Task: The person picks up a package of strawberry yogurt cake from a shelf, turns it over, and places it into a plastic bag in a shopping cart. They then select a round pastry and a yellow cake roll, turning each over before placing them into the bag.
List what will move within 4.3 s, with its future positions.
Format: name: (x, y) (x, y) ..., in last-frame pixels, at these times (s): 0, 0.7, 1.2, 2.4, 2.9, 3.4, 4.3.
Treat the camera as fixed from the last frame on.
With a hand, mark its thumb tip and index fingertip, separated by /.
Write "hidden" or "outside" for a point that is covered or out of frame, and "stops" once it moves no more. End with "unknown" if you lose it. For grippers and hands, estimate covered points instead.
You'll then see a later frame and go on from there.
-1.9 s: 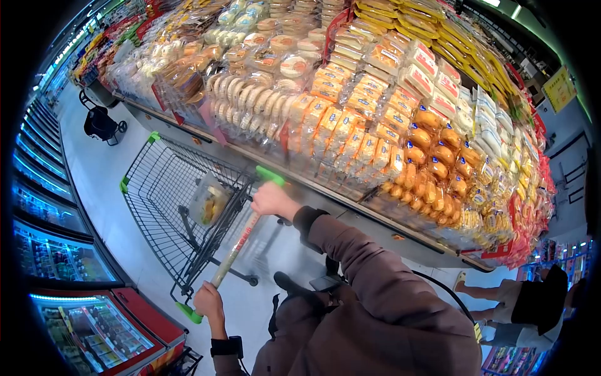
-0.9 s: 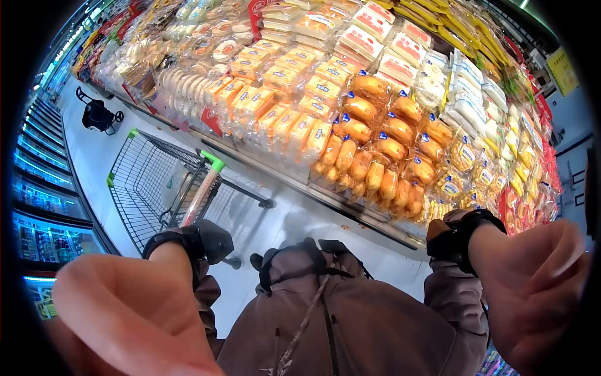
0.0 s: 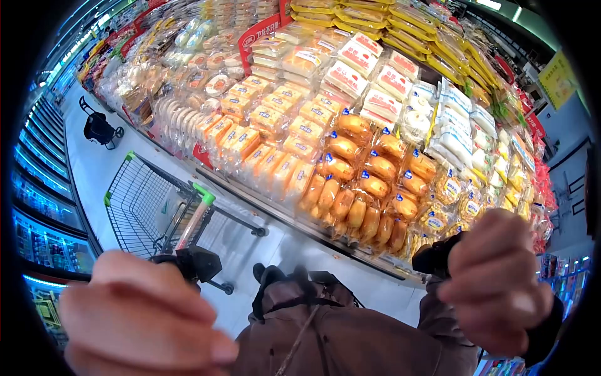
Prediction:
white and blue cake package: (454, 146) (454, 146) (454, 146) (450, 139) (453, 141) (462, 123) (298, 109)
left hand: outside/(167, 371) (237, 162)/(241, 163) (238, 146)/(242, 143) (286, 145)/(288, 139) (291, 146)/(295, 141) (286, 143)/(290, 139) (277, 103)/(290, 99)
right hand: (464, 313)/(458, 307) (298, 141)/(304, 140) (298, 127)/(304, 125) (453, 154)/(456, 119) (455, 152)/(456, 122) (459, 128)/(461, 98) (313, 105)/(315, 66)

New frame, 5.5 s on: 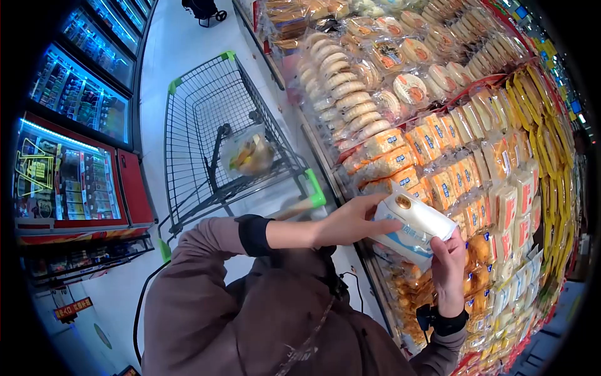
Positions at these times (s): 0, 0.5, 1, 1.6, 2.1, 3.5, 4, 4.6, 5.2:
wire shopping cart with green corners: (225, 141) (225, 141) (225, 141) (225, 141) (225, 141) (214, 111) (207, 88) (199, 68) (204, 67)
white and blue cake package: (413, 228) (380, 263) (345, 308) (327, 306) (245, 233) (196, 104) (172, 70) (159, 50) (186, 30)
left hand: (398, 225)/(401, 208) (354, 258)/(367, 243) (318, 308)/(330, 297) (292, 305)/(309, 288) (207, 223)/(222, 215) (166, 110)/(179, 108) (148, 81)/(158, 78) (141, 57)/(149, 57) (166, 35)/(175, 35)
right hand: (434, 239)/(434, 216) (401, 277)/(406, 251) (376, 311)/(368, 298) (363, 307)/(352, 297) (286, 245)/(283, 234) (239, 160)/(249, 165) (230, 119)/(236, 122) (214, 79)/(220, 81) (221, 68)/(226, 70)

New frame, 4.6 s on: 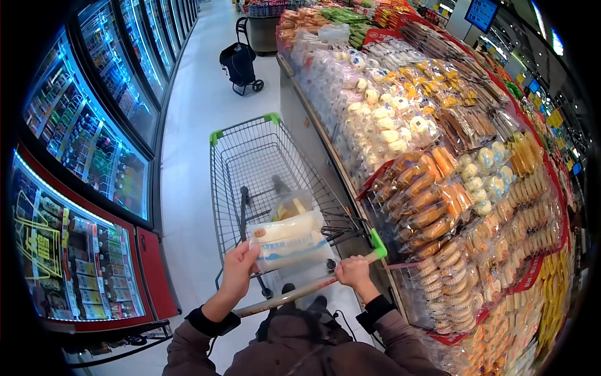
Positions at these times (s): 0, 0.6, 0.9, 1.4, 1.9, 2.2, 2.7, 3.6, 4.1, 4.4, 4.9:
white and blue cake package: (288, 241) (329, 214) (347, 203) (356, 193) (348, 195) (345, 198) (322, 223) (288, 175) (299, 193) (300, 196) (300, 199)
left hand: (255, 246)/(263, 239) (298, 215)/(306, 211) (320, 201)/(326, 199) (331, 187)/(337, 186) (321, 189)/(329, 186) (319, 192)/(326, 190) (319, 231)/(320, 214) (287, 178)/(284, 172) (299, 201)/(296, 197) (300, 202)/(302, 198) (300, 202)/(306, 195)
right hand: (338, 267)/(344, 269) (347, 253)/(352, 256) (350, 249)/(354, 251) (375, 197)/(368, 192) (366, 193)/(354, 194) (362, 197)/(351, 195) (336, 230)/(333, 222) (313, 196)/(307, 197) (305, 206)/(306, 208) (308, 207)/(310, 209) (309, 206)/(311, 209)

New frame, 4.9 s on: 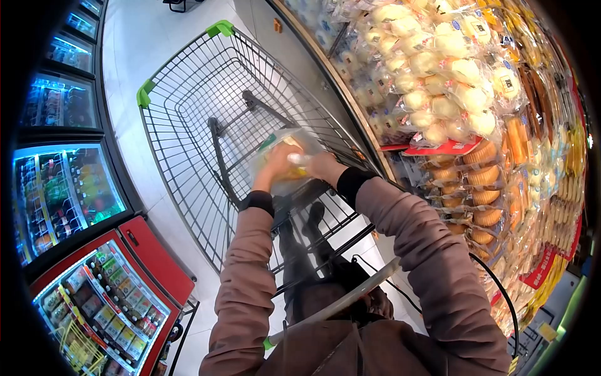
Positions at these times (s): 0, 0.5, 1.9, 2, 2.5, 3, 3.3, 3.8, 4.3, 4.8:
wire shopping cart with green corners: (246, 146) (246, 146) (246, 146) (246, 146) (246, 146) (261, 162) (266, 171) (269, 188) (291, 200) (297, 198)
clear plastic bag of pastries: (285, 160) (285, 158) (302, 180) (312, 190) (328, 235) (284, 147) stops
left hand: (294, 164)/(302, 152) (288, 165)/(287, 163) (306, 199)/(299, 196) (316, 215)/(309, 208) (320, 318)/(311, 303) (301, 334)/(291, 332) (303, 339)/(295, 335) (314, 349)/(307, 348) (334, 352)/(326, 352) (335, 352)/(327, 352)
right hand: (309, 168)/(312, 169) (311, 170)/(314, 170) (341, 196)/(340, 188) (352, 200)/(350, 192) (371, 239)/(373, 227) (397, 268)/(399, 260) (397, 276)/(399, 269) (397, 292)/(401, 285) (413, 303)/(417, 296) (414, 304)/(417, 299)

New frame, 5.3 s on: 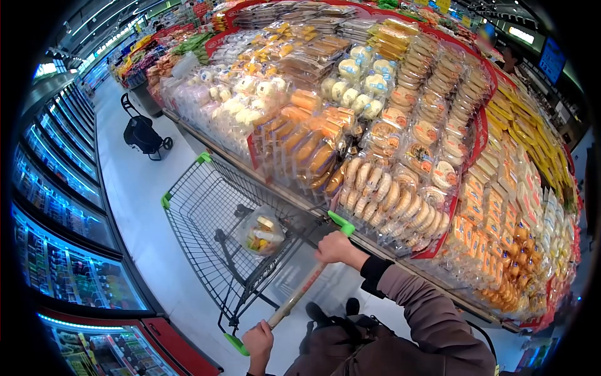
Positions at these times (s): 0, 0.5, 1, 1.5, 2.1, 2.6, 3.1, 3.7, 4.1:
wire shopping cart with green corners: (236, 233) (235, 234) (237, 237) (243, 243) (255, 259) (265, 272) (272, 281) (288, 295) (296, 298)
left hand: (263, 322)/(264, 331) (263, 322)/(264, 331) (264, 322)/(265, 332) (280, 334)/(280, 343) (304, 354)/(302, 360) (322, 371)/(320, 375) outside outside outside
right hand: (318, 252)/(329, 252) (318, 252)/(329, 252) (320, 253)/(330, 253) (337, 264)/(344, 264) (362, 284)/(367, 282) (375, 301)/(380, 297) (388, 313)/(393, 309) (408, 336)/(410, 322) (414, 331)/(416, 324)

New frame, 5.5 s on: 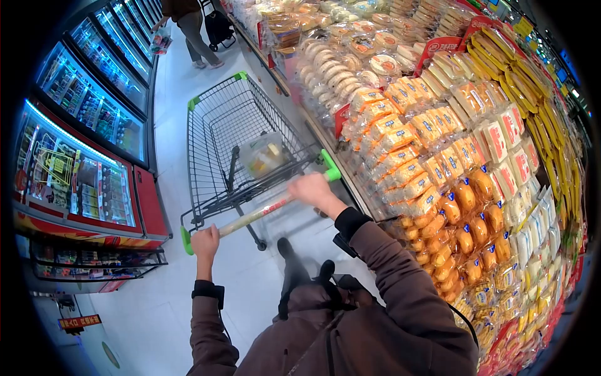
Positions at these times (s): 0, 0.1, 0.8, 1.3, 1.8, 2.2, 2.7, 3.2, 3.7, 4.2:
wire shopping cart with green corners: (239, 149) (238, 145) (223, 114) (214, 96) (211, 79) (209, 66) (203, 55) (200, 48) (205, 42) (213, 39)
left hand: (214, 224)/(213, 234) (211, 220)/(210, 230) (194, 177)/(193, 187) (188, 152)/(186, 162) (184, 128)/(182, 138) (182, 111)/(180, 121) (181, 90)/(180, 99) (181, 77)/(179, 85) (207, 62)/(206, 62) (234, 56)/(233, 48)
right hand: (296, 190)/(300, 189) (288, 183)/(299, 186) (265, 143)/(274, 149) (251, 121)/(264, 125) (241, 97)/(252, 101) (235, 80)/(244, 84) (230, 64)/(236, 68) (220, 57)/(226, 55) (224, 53)/(229, 54) (270, 9)/(272, 6)

